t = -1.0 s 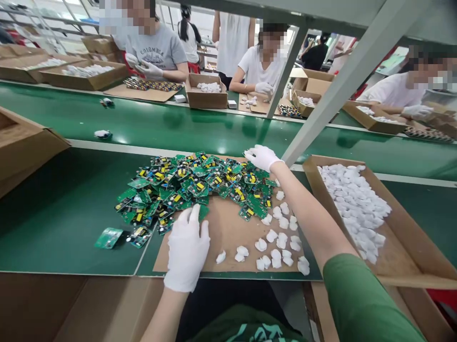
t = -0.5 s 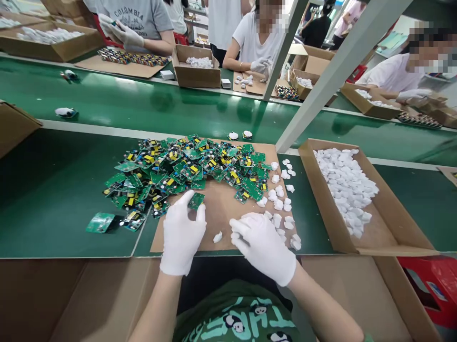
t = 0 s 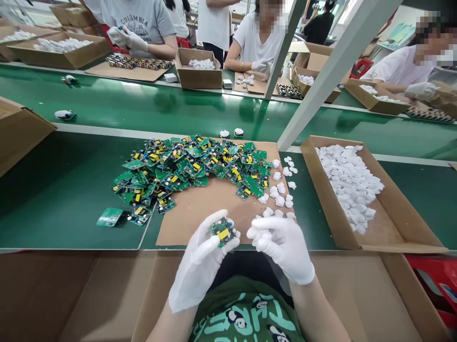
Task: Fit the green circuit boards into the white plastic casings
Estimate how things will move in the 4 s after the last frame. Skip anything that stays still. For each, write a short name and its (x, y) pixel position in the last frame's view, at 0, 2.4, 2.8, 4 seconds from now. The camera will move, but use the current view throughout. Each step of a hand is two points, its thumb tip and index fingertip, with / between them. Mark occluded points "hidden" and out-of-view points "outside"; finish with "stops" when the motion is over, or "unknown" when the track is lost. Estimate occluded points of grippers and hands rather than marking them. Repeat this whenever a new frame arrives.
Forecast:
green circuit board: (224, 232) (274, 262) (248, 254) (241, 256)
white plastic casing: (256, 234) (277, 262) (255, 262) (245, 258)
right hand: (254, 238)/(253, 225) (245, 278)/(251, 257) (257, 290)/(253, 254) (250, 275)/(253, 254)

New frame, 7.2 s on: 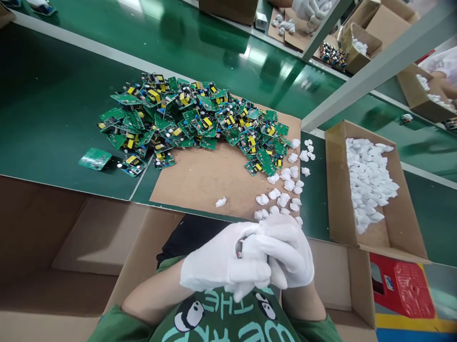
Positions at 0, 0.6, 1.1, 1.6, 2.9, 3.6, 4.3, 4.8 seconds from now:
green circuit board: (246, 251) (239, 245) hidden hidden outside stops
white plastic casing: (251, 249) (243, 237) hidden hidden outside stops
green circuit board: hidden hidden hidden hidden (224, 193) (242, 211) (249, 213) (252, 233)
white plastic casing: hidden hidden hidden hidden (268, 202) (276, 220) (262, 219) (249, 230)
left hand: (273, 274)/(274, 282) (273, 256)/(268, 259) unknown
right hand: (270, 267)/(255, 235) (247, 248)/(240, 220) unknown

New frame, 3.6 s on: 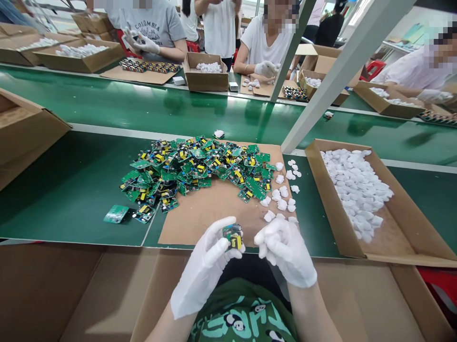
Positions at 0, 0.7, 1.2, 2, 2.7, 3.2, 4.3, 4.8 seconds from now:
green circuit board: (233, 237) (235, 235) (231, 251) (216, 254) (212, 253) (214, 253) (207, 267) (198, 248)
white plastic casing: (263, 241) (242, 236) (229, 248) (219, 250) (207, 247) (204, 248) (172, 259) (151, 237)
left hand: (229, 237)/(233, 219) (241, 238)/(241, 226) (239, 253)/(244, 253) (253, 267)/(249, 274) (251, 257)/(253, 275) (251, 271)/(248, 276) (250, 287)/(248, 286) (247, 263)/(254, 271)
right hand: (266, 239)/(266, 237) (247, 245)/(249, 230) (234, 271)/(232, 246) (234, 288)/(224, 254) (233, 283)/(231, 245) (232, 276)/(224, 246) (238, 286)/(228, 249) (230, 281)/(220, 241)

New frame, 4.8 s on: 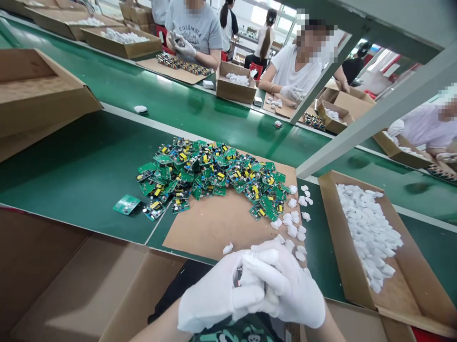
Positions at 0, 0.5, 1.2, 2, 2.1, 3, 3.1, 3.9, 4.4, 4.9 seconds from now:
green circuit board: (242, 276) (206, 191) (178, 123) stops
white plastic casing: (249, 276) (284, 158) (177, 120) stops
green circuit board: hidden hidden (238, 195) (262, 268) (262, 267) (263, 280) (260, 279) (258, 283) (256, 289) (250, 283)
white plastic casing: hidden hidden (315, 205) (289, 268) (282, 257) (255, 276) (254, 278) (253, 287) (258, 295) (251, 293)
left hand: (273, 297)/(275, 306) (233, 186)/(231, 167) (226, 190)/(223, 183) (247, 264)/(253, 241) (250, 265)/(254, 244) (254, 272)/(266, 264) (256, 273)/(266, 270) (272, 289)/(268, 289) (270, 293)/(265, 308) (251, 267)/(262, 285)
right hand: (250, 313)/(244, 264) (278, 155)/(280, 153) (293, 205)/(288, 202) (282, 257)/(281, 269) (282, 274)/(273, 258) (260, 288)/(257, 273) (258, 286)/(256, 275) (260, 311)/(261, 286) (257, 315)/(259, 272) (252, 298)/(250, 292)

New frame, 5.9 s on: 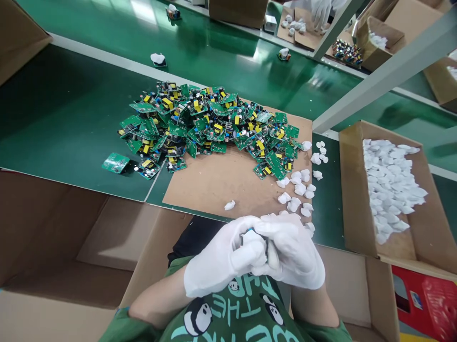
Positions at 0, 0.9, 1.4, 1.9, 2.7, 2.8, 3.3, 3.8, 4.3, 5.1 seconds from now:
green circuit board: (253, 244) (251, 236) (266, 154) (279, 89) stops
white plastic casing: (253, 243) (253, 236) (309, 79) (281, 84) stops
green circuit board: hidden hidden hidden (211, 153) (244, 220) (246, 221) (257, 229) (257, 226) (266, 244) (256, 249)
white plastic casing: hidden hidden hidden (310, 146) (298, 214) (296, 215) (280, 234) (277, 233) (271, 246) (261, 250)
left hand: (271, 241)/(263, 245) (264, 258)/(267, 244) (216, 138)/(221, 119) (224, 162)/(209, 137) (258, 234)/(251, 203) (259, 237)/(251, 206) (275, 251)/(265, 214) (260, 236)/(261, 209) (266, 240)/(277, 213) (285, 272)/(286, 253)
right hand: (251, 260)/(261, 229) (245, 255)/(244, 239) (296, 93)/(291, 96) (309, 147)/(308, 139) (306, 205)/(293, 202) (304, 212)/(291, 218) (291, 241)/(273, 217) (278, 233)/(289, 215) (275, 269)/(267, 247) (268, 263)/(266, 261)

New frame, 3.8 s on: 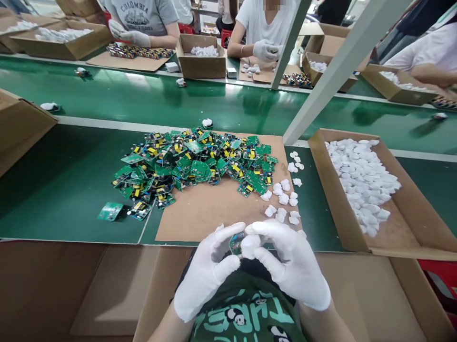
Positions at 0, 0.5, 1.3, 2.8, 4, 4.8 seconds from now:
green circuit board: (239, 244) (243, 259) (238, 266) (226, 285) (229, 281) hidden
white plastic casing: (250, 246) (247, 259) (243, 267) (230, 282) (229, 277) (260, 121)
left hand: (241, 253)/(241, 226) (242, 255)/(255, 227) (259, 281)/(269, 265) (251, 307)/(252, 300) (247, 276)/(242, 298) (212, 224)/(206, 199)
right hand: (255, 246)/(254, 227) (247, 280)/(240, 261) (250, 279)/(247, 276) (242, 296)/(228, 275) unknown

